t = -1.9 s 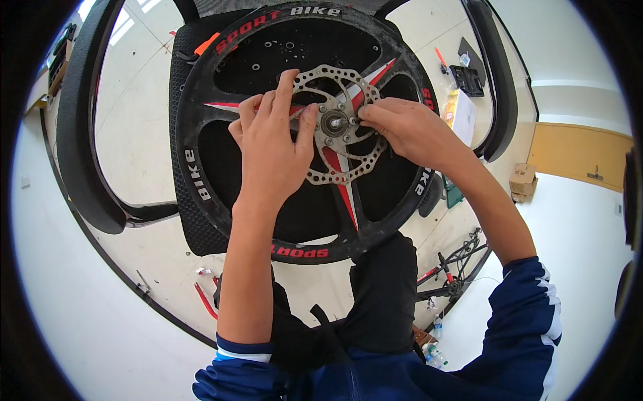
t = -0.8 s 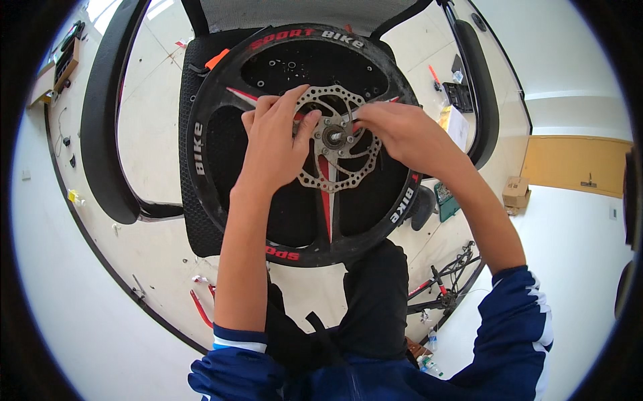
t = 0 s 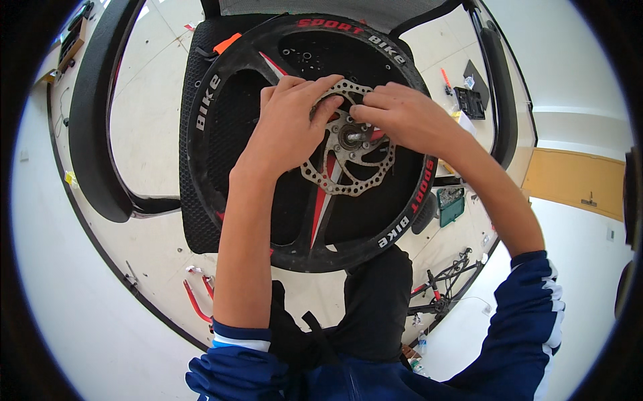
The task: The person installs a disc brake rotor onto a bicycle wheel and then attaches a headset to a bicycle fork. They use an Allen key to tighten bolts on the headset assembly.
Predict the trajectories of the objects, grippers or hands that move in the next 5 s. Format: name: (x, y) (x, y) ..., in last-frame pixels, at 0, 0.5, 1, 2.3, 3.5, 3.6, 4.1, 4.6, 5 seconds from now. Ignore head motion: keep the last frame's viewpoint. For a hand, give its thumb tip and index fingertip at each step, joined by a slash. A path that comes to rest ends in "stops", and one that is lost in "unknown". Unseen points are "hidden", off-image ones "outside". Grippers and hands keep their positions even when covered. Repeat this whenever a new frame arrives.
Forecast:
black three-spoke bicycle wheel with disc rotor: (330, 140) (327, 142) (326, 142) (321, 144) stops
small dark Allen key: (352, 112) (357, 123) (363, 135) (353, 126) (357, 157) (383, 149) (358, 143) (351, 141) (352, 142)
left hand: (335, 102)/(339, 80) (341, 100)/(335, 85) (314, 117)/(304, 88) (320, 101)/(328, 75) (313, 88)/(307, 64) (317, 98)/(313, 78) (331, 97)/(327, 83) stops
right hand: (375, 128)/(362, 115) (373, 132)/(357, 116) (367, 138)/(367, 139) (366, 128)/(359, 120) (366, 159)/(368, 163) (383, 154)/(385, 157) (365, 152)/(364, 142) (362, 147)/(360, 138) (364, 147)/(357, 136)

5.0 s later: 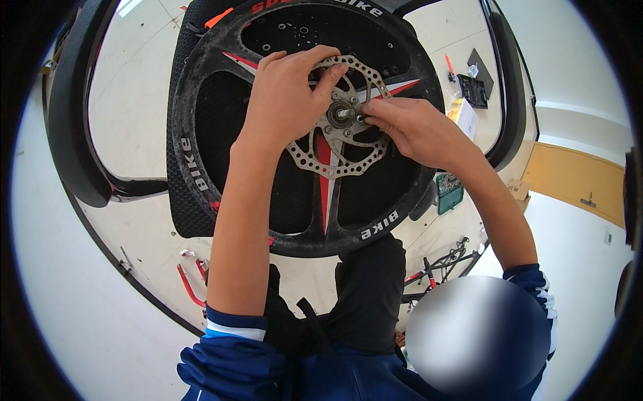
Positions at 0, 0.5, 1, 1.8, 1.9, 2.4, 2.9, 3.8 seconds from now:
black three-spoke bicycle wheel with disc rotor: (323, 120) (321, 123) (329, 126) (327, 125) (326, 125) (327, 122) (341, 126) (341, 127)
small dark Allen key: (362, 117) (356, 118) (362, 143) (362, 131) (361, 133) (357, 139) (340, 152) (353, 141)
left hand: (340, 70)/(333, 55) (335, 72)/(327, 57) (357, 51)/(343, 30) (348, 78)/(357, 60) (347, 79)/(356, 61) (354, 84)/(355, 66) (344, 95)/(336, 80) (250, 169)/(251, 164)
right hand: (374, 124)/(367, 112) (378, 126)/(365, 117) (368, 152)/(371, 145) (373, 140)/(371, 133) (373, 140)/(371, 132) (364, 147)/(366, 142) (329, 162)/(322, 174) (352, 146)/(348, 176)

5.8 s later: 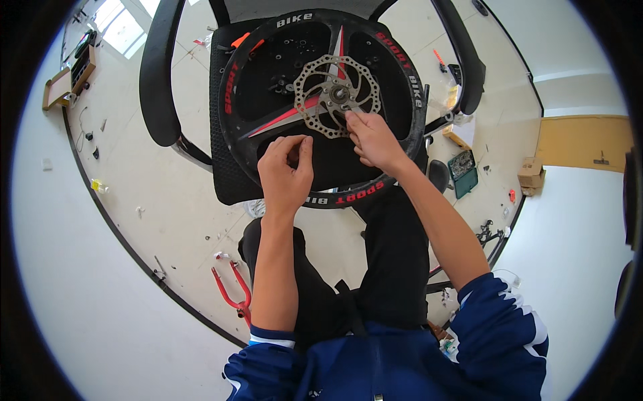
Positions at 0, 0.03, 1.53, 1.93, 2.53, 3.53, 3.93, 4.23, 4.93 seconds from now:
black three-spoke bicycle wheel with disc rotor: (330, 104) (329, 104) (326, 115) (361, 136) (433, 240) (128, 269) (158, 269) (164, 262) (172, 231)
small dark Allen key: (347, 112) (347, 112) hidden hidden hidden hidden (135, 235) (183, 234) (221, 214)
left hand: (308, 141)/(306, 142) (310, 141)/(308, 142) (246, 176)/(256, 172) (274, 180)/(308, 164) (251, 242)/(317, 224) (247, 292)/(279, 278) (244, 296)/(267, 280) (238, 290)/(255, 279) (248, 300)/(245, 275)
right hand: (348, 111)/(357, 133) (348, 112)/(356, 133) (369, 77)/(378, 77) (411, 74)/(415, 73) (475, 44)/(509, 49) (102, 236)/(104, 231) (139, 231)/(143, 226) (184, 235)/(194, 226) (205, 203)/(211, 212)

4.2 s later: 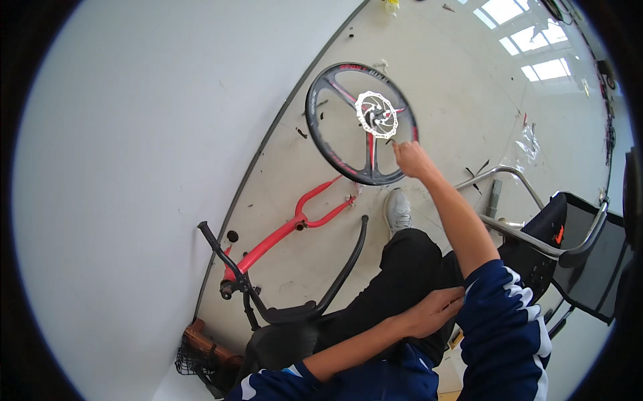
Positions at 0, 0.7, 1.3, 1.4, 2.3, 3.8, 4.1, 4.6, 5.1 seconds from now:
black three-spoke bicycle wheel with disc rotor: (364, 122) (373, 113) (375, 109) (379, 116) stops
small dark Allen key: (390, 141) (393, 169) (390, 174) (399, 176) hidden hidden hidden (507, 323) (520, 304)
red bike frame with fork and black handlebar: (257, 253) (257, 253) (257, 253) (257, 253) (257, 253) (258, 256) (257, 252) (302, 234) (392, 229)
left hand: (463, 300)/(464, 304) (434, 300)/(437, 276) (441, 299)/(447, 287) (442, 305)/(444, 299) (353, 225)/(343, 211) (228, 283)/(224, 267) (214, 274)/(207, 261) (263, 229)/(256, 209) (376, 239)/(371, 222)
right hand: (393, 147)/(400, 155) (400, 148)/(391, 156) (394, 150)/(385, 161) (395, 160)/(389, 173) (429, 248)/(416, 252) (442, 285)/(429, 287) (440, 276)/(426, 279) (503, 303)/(497, 301) (516, 299)/(518, 296)

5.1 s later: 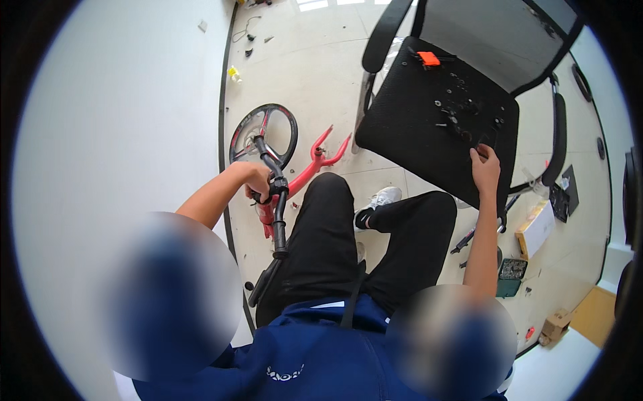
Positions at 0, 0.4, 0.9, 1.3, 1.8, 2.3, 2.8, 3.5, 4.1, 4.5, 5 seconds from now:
red bike frame with fork and black handlebar: (281, 192) (258, 199) (261, 178) (305, 143) (339, 138) (245, 163) (98, 128) hidden (432, 21) (425, 108) (403, 139)
left hand: (260, 202)/(259, 197) (236, 199)/(234, 193) (264, 168)/(258, 160) (329, 121)/(313, 100) (323, 154)/(316, 142) (250, 171)/(226, 167) (122, 214)/(39, 221) unknown
right hand: (474, 148)/(480, 145) (270, 225)/(277, 217) (317, 178)/(295, 192) (386, 164)/(356, 164) (375, 188)/(356, 192) (281, 218)/(288, 214) (294, 352)/(323, 318) (577, 351)/(553, 344) (537, 314)/(502, 311) (466, 194)/(464, 217) (433, 182)/(439, 199)

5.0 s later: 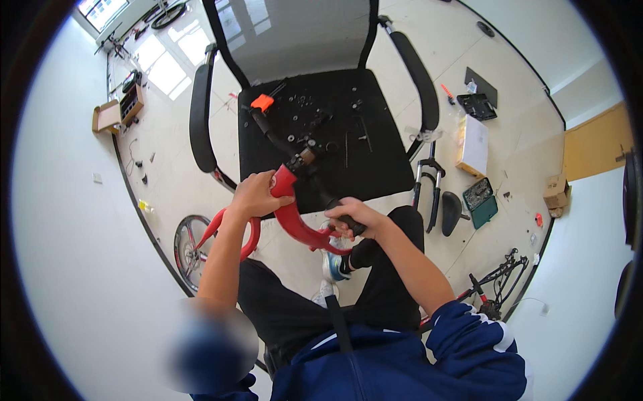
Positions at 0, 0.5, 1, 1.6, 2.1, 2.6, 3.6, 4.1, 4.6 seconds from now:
red bike frame with fork and black handlebar: (284, 190) (294, 207) (294, 210) (297, 214) (293, 203) (271, 219) (255, 250) (276, 211) (294, 211)
long black Allen key: (366, 133) (366, 133) (360, 116) hidden hidden hidden hidden hidden hidden
left hand: (291, 199)/(278, 185) (304, 196)/(288, 187) (311, 197)/(294, 176) (308, 199)/(298, 185) (300, 189)/(288, 182) (279, 196)/(273, 183) (265, 218)/(268, 206) (293, 202)/(298, 194) (328, 200)/(311, 197)
right hand: (327, 212)/(342, 221) (337, 194)/(346, 202) (359, 115)/(366, 113) (328, 220)/(339, 219) (319, 207)/(332, 197) (309, 231)/(314, 210) (208, 162)/(239, 164) (284, 121)/(304, 138) (334, 141)/(336, 151)

